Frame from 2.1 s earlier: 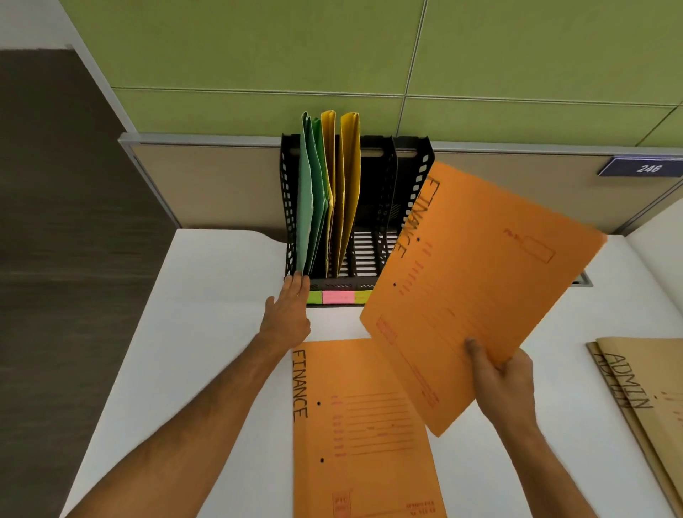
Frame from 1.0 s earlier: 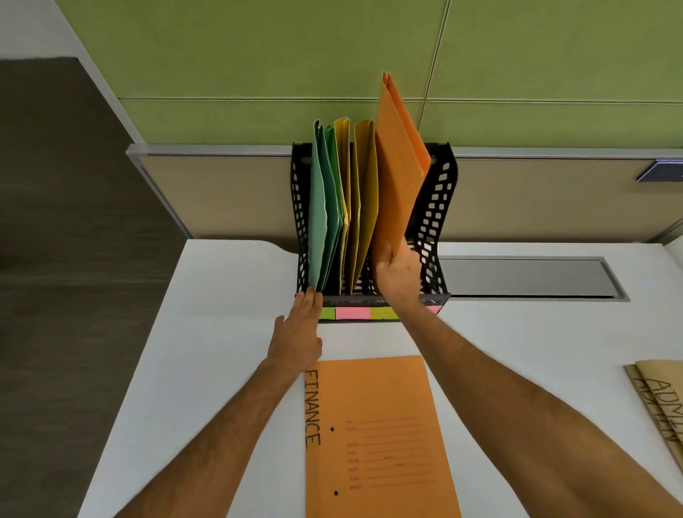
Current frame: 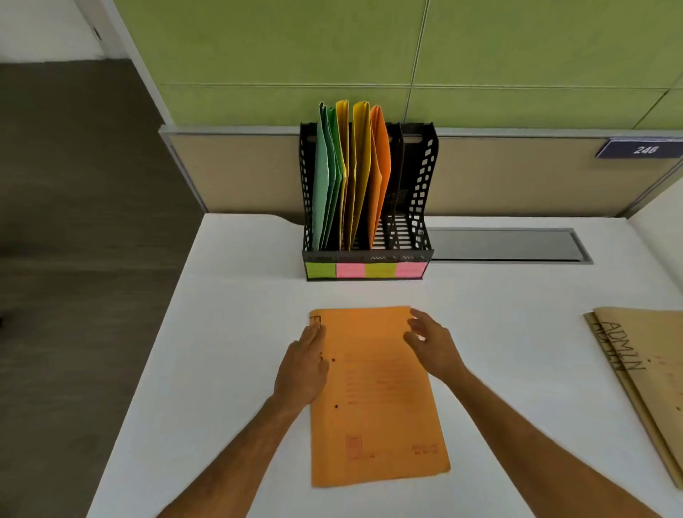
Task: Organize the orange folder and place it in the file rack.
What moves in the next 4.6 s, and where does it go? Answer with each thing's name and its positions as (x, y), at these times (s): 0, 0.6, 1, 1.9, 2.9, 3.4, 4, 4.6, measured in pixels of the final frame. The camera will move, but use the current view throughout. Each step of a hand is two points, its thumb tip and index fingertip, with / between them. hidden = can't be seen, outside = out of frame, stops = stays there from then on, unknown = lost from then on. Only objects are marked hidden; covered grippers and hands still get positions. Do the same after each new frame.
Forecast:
orange FINANCE folder: (376, 390) (371, 389) (372, 391) (377, 388) (387, 343) (425, 308) (508, 228) (449, 142)
left hand: (322, 362)/(319, 327) (336, 462)/(325, 416) (339, 467)/(324, 418) (339, 426)/(332, 397) (324, 373)/(319, 347) (347, 323)/(347, 298) (344, 291)/(340, 250) (337, 290)/(341, 249)
right hand: (407, 342)/(413, 319) (421, 475)/(432, 426) (424, 485)/(435, 434) (438, 470)/(442, 426) (451, 368)/(438, 352) (473, 328)/(468, 308) (518, 265)/(521, 250) (445, 180)/(438, 179)

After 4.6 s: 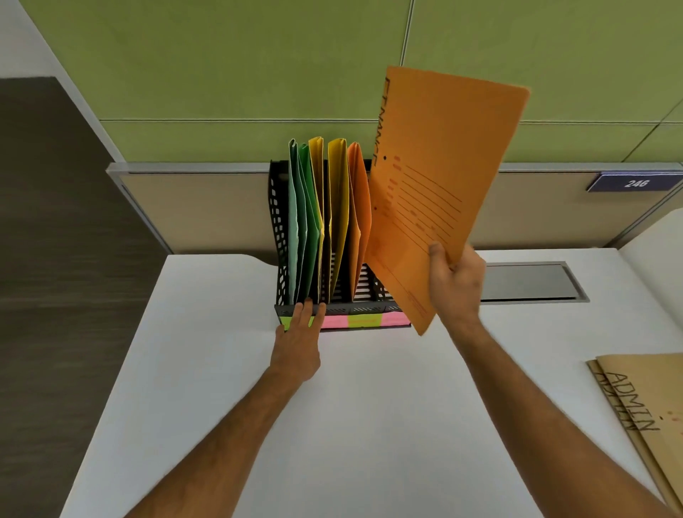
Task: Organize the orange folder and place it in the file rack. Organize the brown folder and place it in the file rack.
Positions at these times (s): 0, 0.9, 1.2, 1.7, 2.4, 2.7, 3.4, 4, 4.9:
orange FINANCE folder: (438, 192) (375, 207) (374, 211) (368, 216) stops
brown ADMIN folder: (651, 417) (651, 417) (651, 417) (651, 417) (651, 417) (651, 417) (651, 417) (615, 443) (541, 398)
left hand: (316, 347)/(320, 300) (318, 348)/(321, 300) (318, 348)/(320, 301) (351, 423)/(340, 367) outside/(515, 467) outside/(610, 491) outside/(656, 487) outside/(650, 509) outside/(596, 492)
right hand: (435, 236)/(427, 234) (356, 279)/(359, 282) (360, 287)/(360, 280) (418, 408)/(421, 376) outside/(607, 495) outside outside outside outside

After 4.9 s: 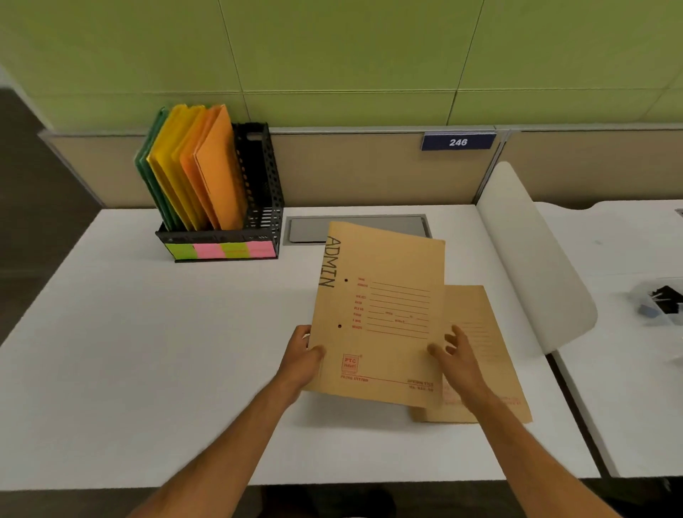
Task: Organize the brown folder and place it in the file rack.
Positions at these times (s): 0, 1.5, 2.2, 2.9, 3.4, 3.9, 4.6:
brown ADMIN folder: (380, 315) (301, 264) (279, 184) (255, 132) (251, 135) (251, 161) (246, 166)
left hand: (320, 350)/(321, 331) (206, 256)/(201, 223) (204, 259)/(207, 227) (204, 257)/(207, 226) (206, 257)/(209, 226) (205, 257)/(208, 226) (219, 312)/(217, 276)
right hand: (431, 345)/(451, 325) (264, 261)/(260, 252) (242, 183)/(232, 175) (234, 158)/(242, 156) (234, 175)/(241, 176) (242, 217)/(244, 218) (263, 326)/(274, 303)

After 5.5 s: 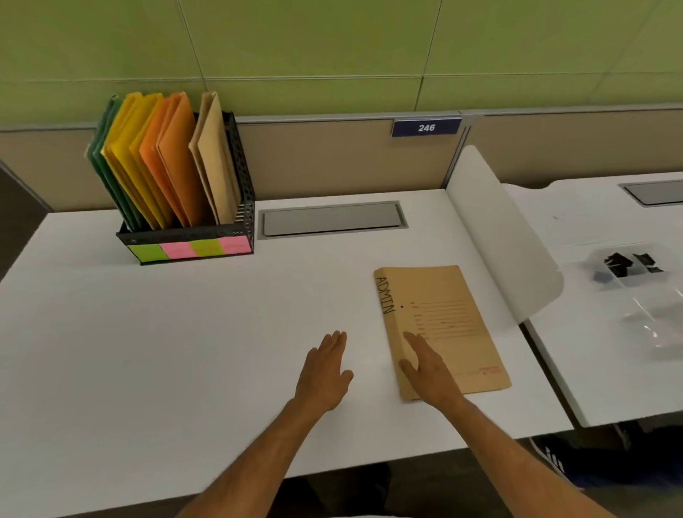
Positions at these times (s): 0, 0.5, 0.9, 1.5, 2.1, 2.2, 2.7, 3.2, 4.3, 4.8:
brown ADMIN folder: (441, 329) (441, 329) (427, 336) (381, 339) (316, 320) (309, 322) (294, 313) (309, 257) (272, 102) (246, 109)
left hand: (351, 366)/(342, 329) (392, 379)/(380, 351) (403, 376)/(393, 356) (353, 367)/(340, 353) (244, 353)/(242, 340) (227, 354)/(227, 340) (197, 335)/(204, 320) (202, 264)/(194, 232) (198, 267)/(206, 227) (202, 266)/(205, 225)
right hand: (406, 362)/(410, 335) (475, 374)/(491, 357) (478, 379)/(493, 363) (439, 375)/(444, 364) (342, 338)/(339, 328) (324, 334)/(322, 326) (280, 308)/(286, 298) (276, 249)/(272, 236) (223, 133)/(229, 133) (207, 155)/(214, 162)

